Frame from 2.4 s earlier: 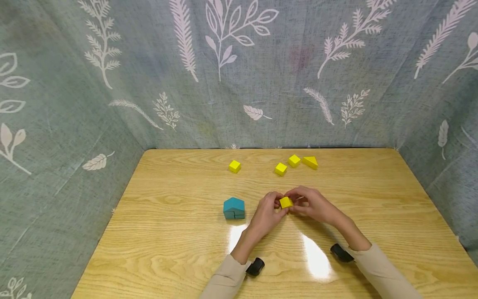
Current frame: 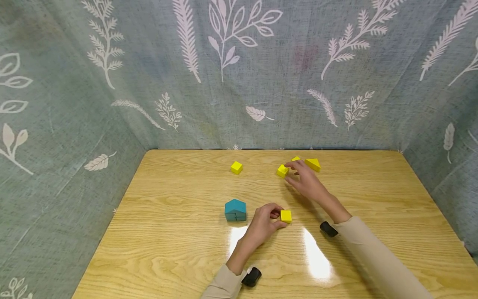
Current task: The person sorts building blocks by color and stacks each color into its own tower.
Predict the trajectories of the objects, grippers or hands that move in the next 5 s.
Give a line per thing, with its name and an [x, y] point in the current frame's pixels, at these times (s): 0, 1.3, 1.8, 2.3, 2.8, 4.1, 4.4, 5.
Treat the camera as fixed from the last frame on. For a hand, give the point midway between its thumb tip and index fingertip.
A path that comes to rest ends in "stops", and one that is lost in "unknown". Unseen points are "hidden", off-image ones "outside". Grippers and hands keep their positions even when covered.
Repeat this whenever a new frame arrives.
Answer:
yellow cube block: [282, 171] [290, 184] [296, 198] [300, 209] [298, 215] stops
right hand: [280, 172] [285, 185] [292, 199] [296, 211] [294, 217] [295, 186] [295, 176] [293, 162]

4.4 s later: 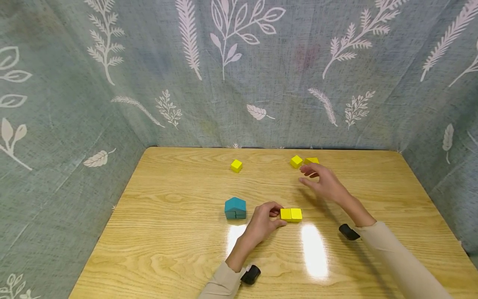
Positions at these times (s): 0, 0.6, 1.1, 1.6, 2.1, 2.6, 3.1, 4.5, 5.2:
yellow cube block: [297, 161] [297, 161] [295, 161] [295, 166] [298, 173] [300, 180] [302, 191] [287, 211] [287, 211]
right hand: [295, 175] [294, 161] [289, 161] [290, 166] [293, 174] [296, 181] [297, 193] [283, 214] [282, 215]

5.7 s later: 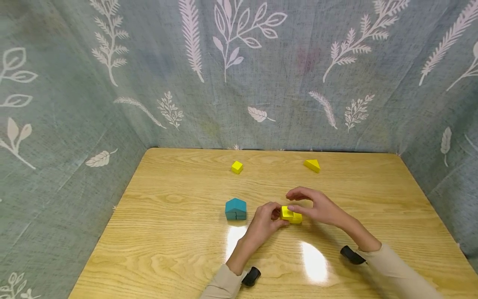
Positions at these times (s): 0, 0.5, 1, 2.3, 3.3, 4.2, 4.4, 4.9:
yellow cube block: [237, 168] [237, 168] [237, 168] [237, 168] [241, 170] [256, 171] [260, 173] [272, 178]
right hand: [284, 203] [280, 181] [271, 174] [238, 166] [234, 172] [251, 173] [255, 175] [267, 179]

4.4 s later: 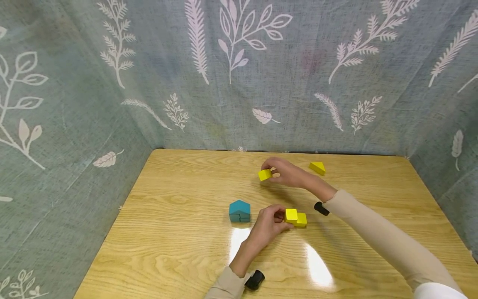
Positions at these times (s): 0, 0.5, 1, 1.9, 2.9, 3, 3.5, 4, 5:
yellow cube block: [264, 175] [277, 180] [287, 186] [307, 207] [303, 215] stops
right hand: [259, 176] [271, 181] [283, 189] [302, 210] [299, 215] [301, 211] [311, 197] [313, 180] [318, 162]

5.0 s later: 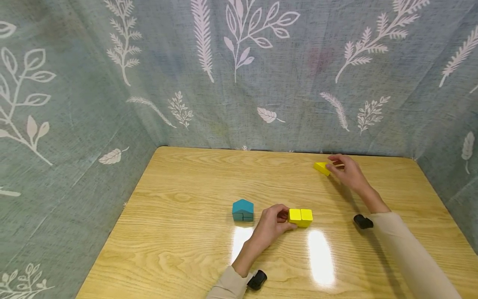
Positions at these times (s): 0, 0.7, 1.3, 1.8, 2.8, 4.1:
yellow triangular block: [323, 168] [319, 170] [319, 177] [320, 184] [315, 202] [301, 213]
right hand: [323, 162] [317, 169] [317, 178] [319, 185] [315, 204] [298, 216]

